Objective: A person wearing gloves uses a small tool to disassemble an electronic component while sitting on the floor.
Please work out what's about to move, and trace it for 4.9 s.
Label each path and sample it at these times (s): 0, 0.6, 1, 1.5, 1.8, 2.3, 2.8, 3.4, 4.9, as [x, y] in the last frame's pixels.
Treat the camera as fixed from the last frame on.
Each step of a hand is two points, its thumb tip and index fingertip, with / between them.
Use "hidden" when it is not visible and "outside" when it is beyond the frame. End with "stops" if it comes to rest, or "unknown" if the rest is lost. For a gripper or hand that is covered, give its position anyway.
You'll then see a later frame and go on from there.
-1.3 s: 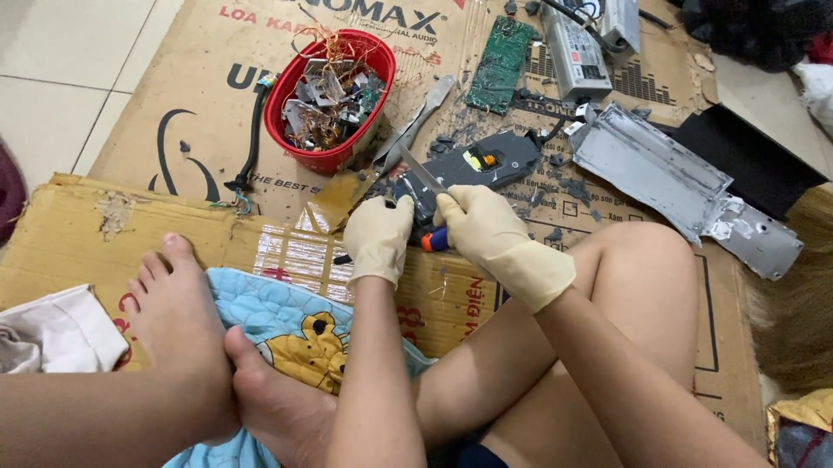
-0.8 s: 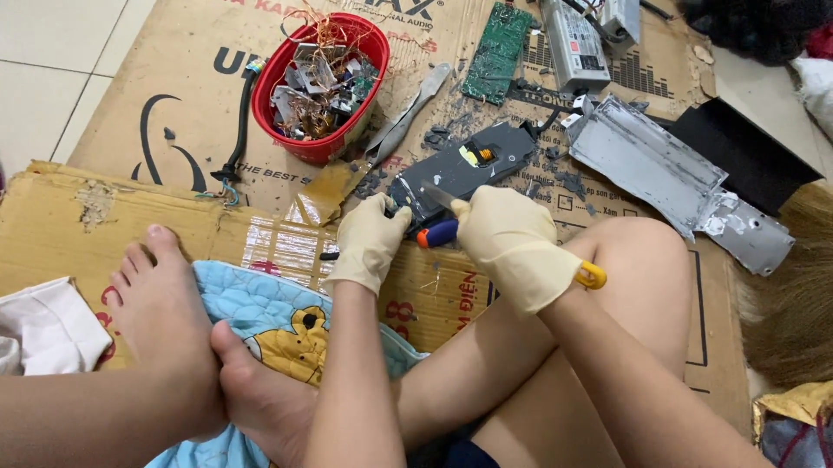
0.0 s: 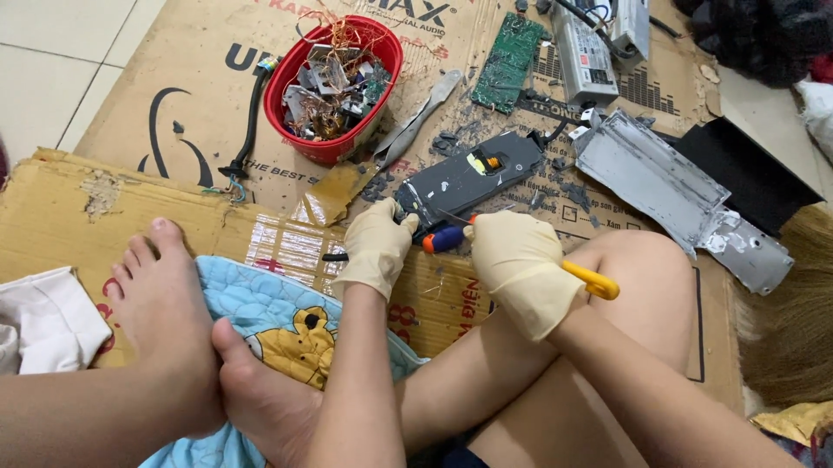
yellow utility knife: [531, 252] [530, 219] [529, 233] [529, 232] [508, 244] [503, 249] [497, 249] [505, 252] [527, 245]
left hand: [414, 217]/[402, 224] [411, 219]/[401, 225] [410, 219]/[400, 229] [412, 218]/[402, 228] [412, 219]/[403, 227] [411, 220]/[401, 226] [410, 210]/[392, 203] [433, 204]/[426, 203] [418, 229]/[395, 229]
right hand: [476, 235]/[492, 246] [463, 220]/[481, 225] [470, 243]/[483, 240] [466, 226]/[490, 244] [462, 249]/[474, 248] [456, 236]/[465, 249] [462, 233]/[464, 256] [453, 234]/[458, 231] [476, 232]/[485, 248]

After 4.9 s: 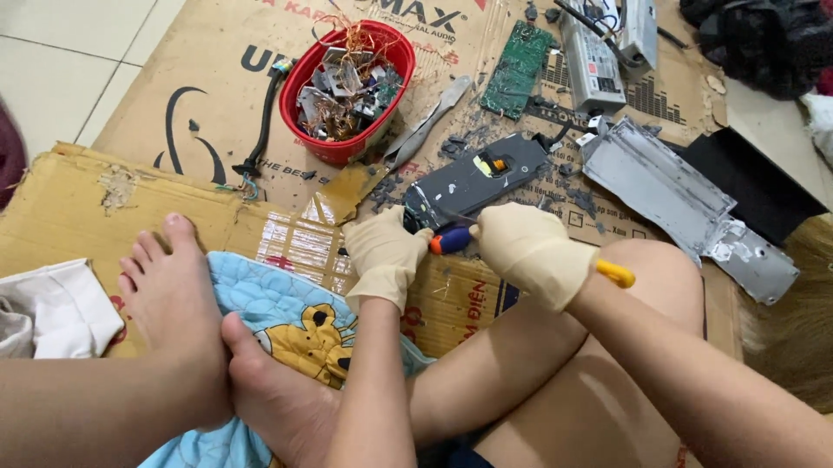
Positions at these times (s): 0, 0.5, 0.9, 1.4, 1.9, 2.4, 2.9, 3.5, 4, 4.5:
yellow utility knife: [536, 247] [531, 238] [523, 240] [517, 251] [517, 269] [532, 236] [518, 233] [505, 243] [489, 259] [502, 269]
left hand: [427, 229]/[404, 229] [425, 231]/[403, 231] [423, 230]/[404, 226] [422, 233]/[406, 231] [428, 229]/[405, 221] [425, 232]/[399, 209] [423, 229]/[405, 223] [423, 227]/[405, 217] stops
right hand: [486, 233]/[493, 249] [484, 238]/[490, 241] [484, 233]/[495, 251] [478, 244]/[498, 264] [464, 232]/[481, 265] [475, 220]/[483, 241] [463, 221]/[475, 239] [454, 236]/[467, 252] [452, 241]/[458, 252] [455, 234]/[458, 256]

